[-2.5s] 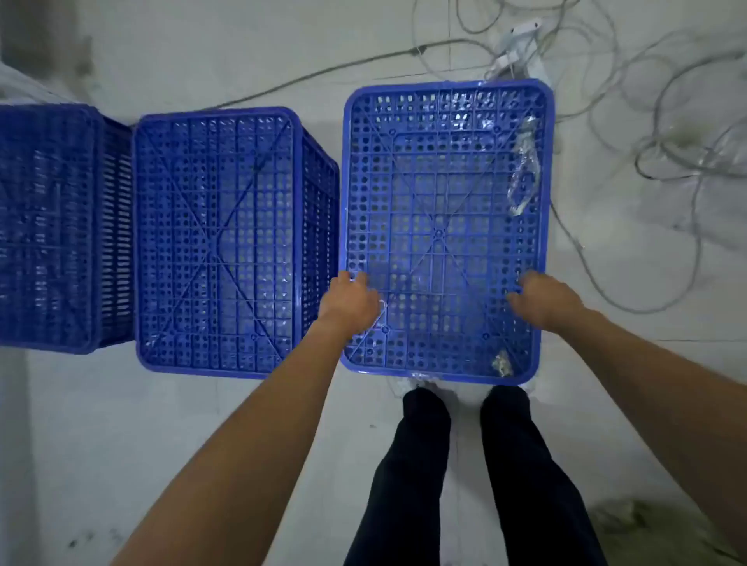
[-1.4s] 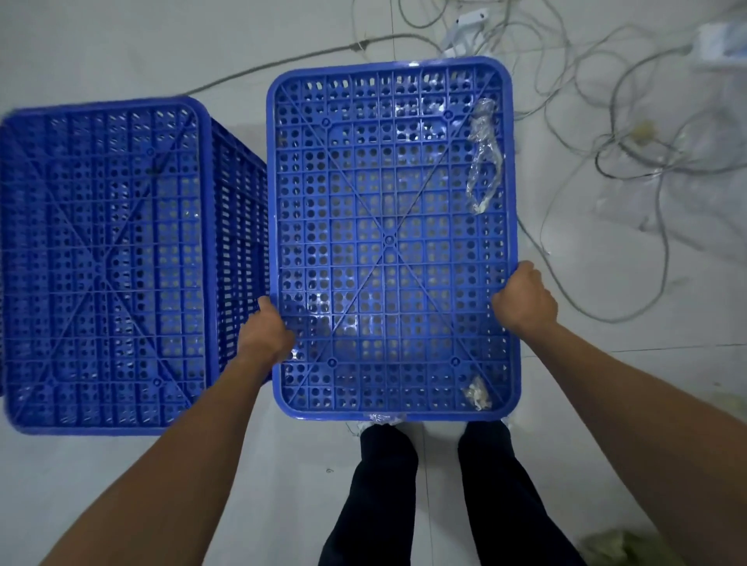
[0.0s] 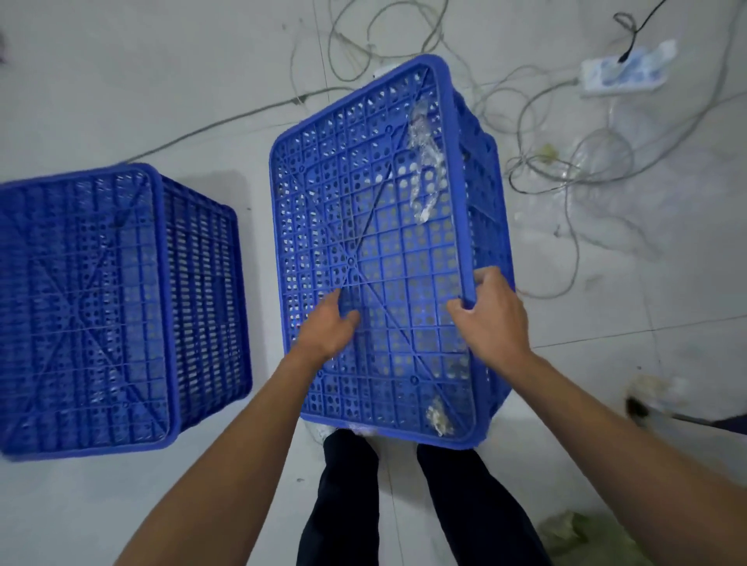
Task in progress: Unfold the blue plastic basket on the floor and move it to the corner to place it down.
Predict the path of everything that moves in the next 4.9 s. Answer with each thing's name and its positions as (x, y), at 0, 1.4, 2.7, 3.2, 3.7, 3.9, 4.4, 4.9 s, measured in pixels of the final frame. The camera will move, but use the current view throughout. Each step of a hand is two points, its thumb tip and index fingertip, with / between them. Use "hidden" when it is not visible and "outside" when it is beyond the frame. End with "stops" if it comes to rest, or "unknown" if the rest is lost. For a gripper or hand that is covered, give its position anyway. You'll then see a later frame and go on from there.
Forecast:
blue plastic basket: (391, 257) (290, 273) (337, 262) (278, 262) (291, 273) (301, 277) stops
left hand: (357, 310)/(338, 288) (206, 306)/(202, 304) (258, 289)/(257, 272) (260, 291)/(247, 285) (217, 322)/(203, 317) (222, 334)/(211, 329) (223, 336)/(214, 335) (213, 323)/(200, 320)
right hand: (455, 297)/(476, 279) (367, 300)/(373, 329) (383, 326)/(401, 317) (233, 350)/(247, 345) (281, 352)/(305, 321) (336, 355)/(354, 322) (376, 287)/(387, 272) (389, 263)/(402, 250)

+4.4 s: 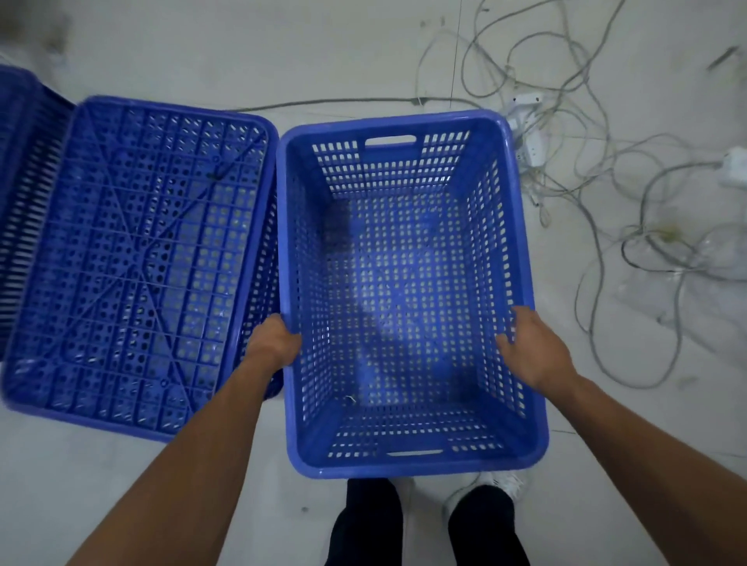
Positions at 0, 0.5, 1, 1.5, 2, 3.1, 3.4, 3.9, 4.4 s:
blue plastic basket: (405, 298) (404, 293) (421, 302) (551, 412) hidden outside outside outside outside
left hand: (299, 336)/(286, 331) (292, 319)/(278, 310) (285, 310)/(267, 300) (213, 366)/(188, 346) unknown
right hand: (501, 334)/(512, 318) (518, 310)/(531, 297) (549, 303)/(556, 306) outside unknown

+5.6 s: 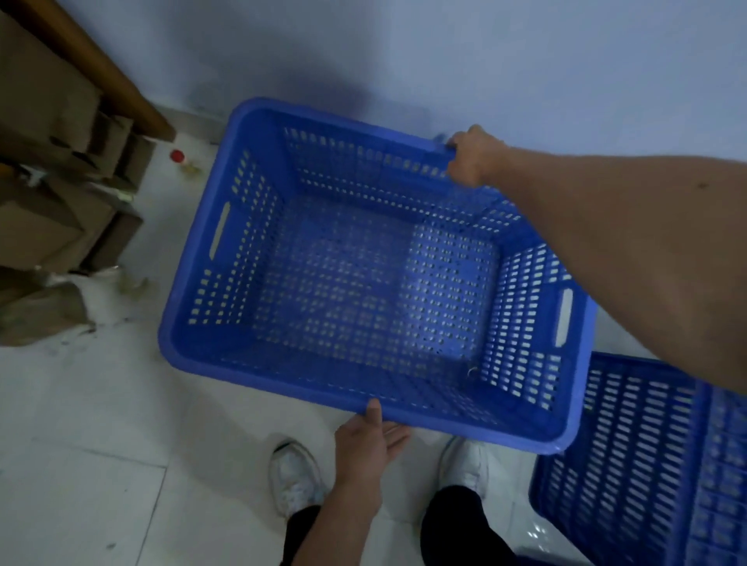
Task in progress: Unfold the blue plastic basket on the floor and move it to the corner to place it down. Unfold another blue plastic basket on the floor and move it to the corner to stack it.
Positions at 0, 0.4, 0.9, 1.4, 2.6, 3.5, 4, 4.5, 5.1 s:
blue plastic basket: (379, 280) (388, 280) (395, 278) (398, 278) (417, 165) stops
left hand: (378, 400)/(394, 408) (375, 390)/(379, 438) (353, 406)/(324, 383) (326, 393)/(321, 371) (393, 391)/(385, 349) unknown
right hand: (456, 165)/(452, 147) (434, 301)/(433, 254) (426, 420)/(420, 397) (438, 420)/(431, 402) (551, 443)/(546, 412) unknown

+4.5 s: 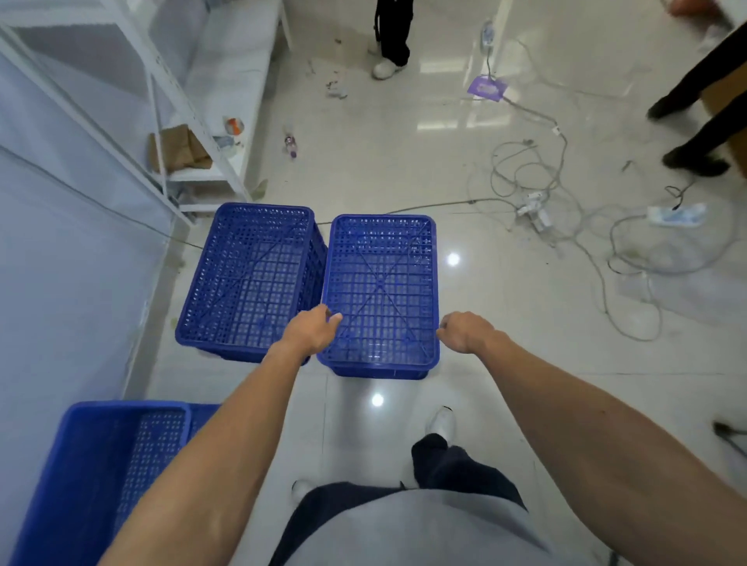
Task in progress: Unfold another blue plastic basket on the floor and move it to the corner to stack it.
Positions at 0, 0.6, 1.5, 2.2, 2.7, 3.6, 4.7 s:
blue plastic basket: (381, 294) (381, 294) (382, 289) (382, 291) (411, 292) (438, 289) (408, 277)
left hand: (339, 314)/(327, 323) (341, 278)/(332, 290) (337, 306)/(326, 299) (325, 323)/(319, 303) (358, 324)/(351, 302) (398, 310)/(381, 305) (393, 292)/(378, 292)
right hand: (440, 331)/(446, 335) (431, 301)/(437, 308) (427, 316)/(435, 315) (432, 322)/(437, 319) (462, 323)/(469, 320) (489, 311)/(494, 309) (406, 293)/(405, 291)

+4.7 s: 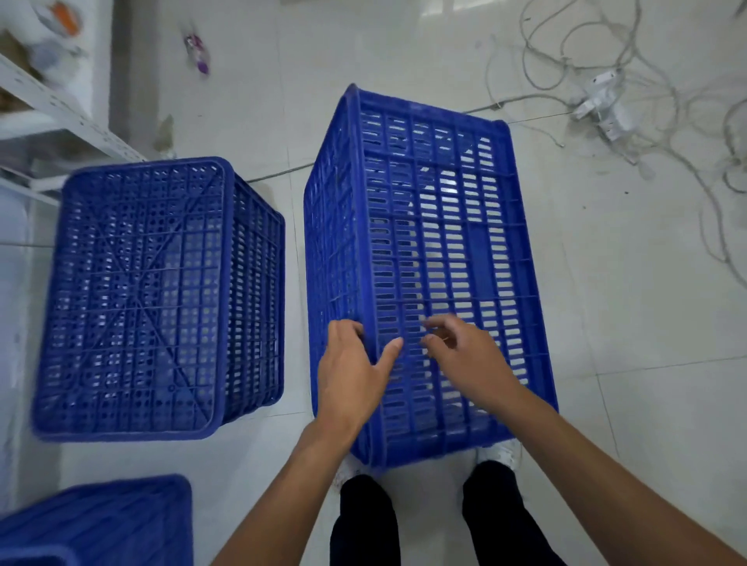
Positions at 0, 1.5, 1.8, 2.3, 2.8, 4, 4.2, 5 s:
blue plastic basket: (420, 274) (477, 262) (481, 260) (439, 271) (395, 291) (370, 293) (371, 295) (457, 343)
left hand: (397, 335)/(365, 337) (404, 359)/(387, 323) (400, 354)/(388, 325) (389, 305)/(390, 309) (317, 336)/(300, 342) (281, 329)/(270, 321) (285, 331)/(270, 322) (257, 362)/(243, 363)
right hand: (426, 332)/(423, 319) (570, 314)/(571, 334) (569, 326)/(576, 353) (424, 345)/(445, 354) (316, 383)/(348, 352) (469, 284)/(478, 265) (469, 285)/(479, 275) (623, 246)/(637, 255)

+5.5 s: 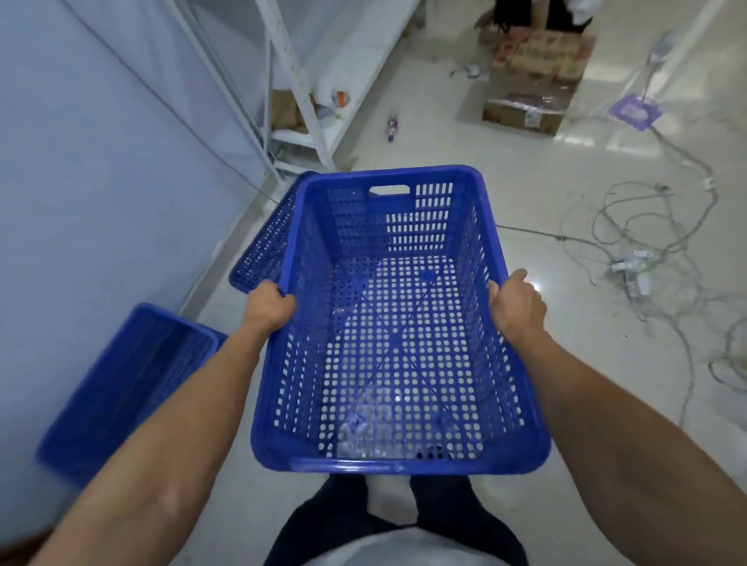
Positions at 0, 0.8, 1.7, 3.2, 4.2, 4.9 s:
blue plastic basket: (397, 327) (119, 452) (28, 419) (28, 404) (11, 400) (32, 399)
left hand: (288, 298)/(282, 305) outside outside (91, 410)/(95, 413) (66, 417)/(64, 445) (43, 503)/(54, 494)
right hand: (495, 281)/(512, 284) (180, 326)/(212, 304) (19, 317)/(28, 304) outside (87, 402)/(79, 396) (129, 361)/(123, 361)

